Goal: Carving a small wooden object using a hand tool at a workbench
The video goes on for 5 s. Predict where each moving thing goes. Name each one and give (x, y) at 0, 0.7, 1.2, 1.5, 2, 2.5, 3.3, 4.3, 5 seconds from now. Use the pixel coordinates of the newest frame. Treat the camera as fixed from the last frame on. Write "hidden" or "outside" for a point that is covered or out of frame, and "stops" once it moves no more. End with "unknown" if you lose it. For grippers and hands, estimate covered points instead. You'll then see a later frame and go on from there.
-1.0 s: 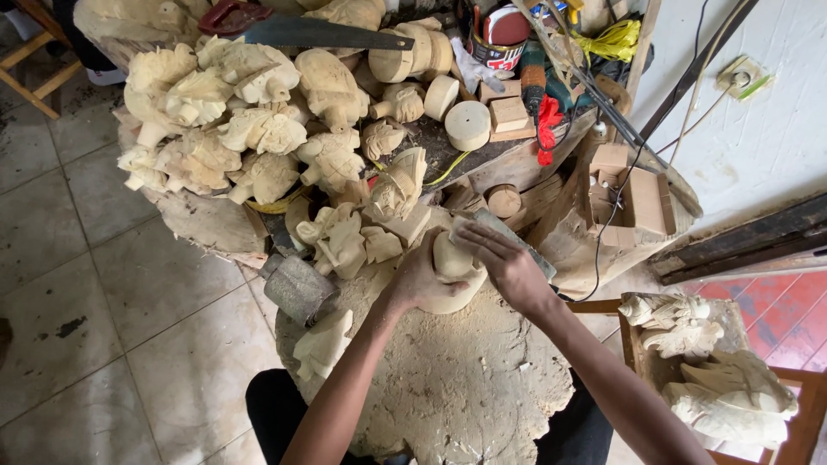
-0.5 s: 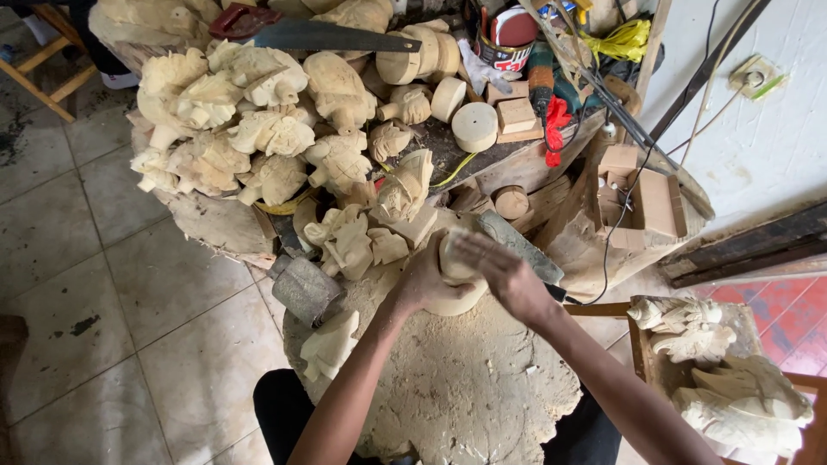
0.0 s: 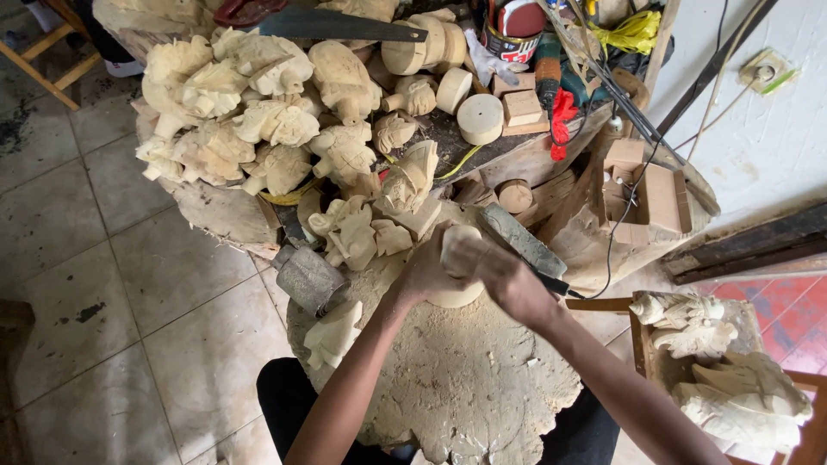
small piece of sandpaper: (459, 245) (450, 239) (458, 246) (463, 243) (465, 238) (464, 228) (460, 239) stops

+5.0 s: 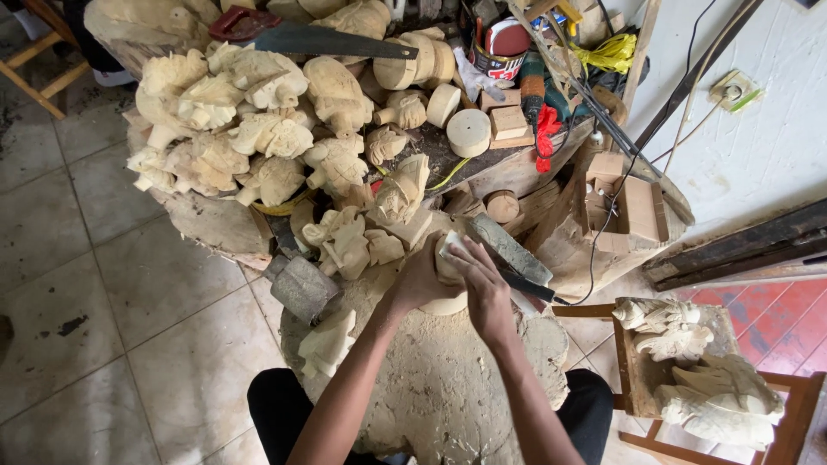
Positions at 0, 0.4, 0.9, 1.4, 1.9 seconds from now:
small piece of sandpaper: (450, 247) (462, 236) (454, 243) stops

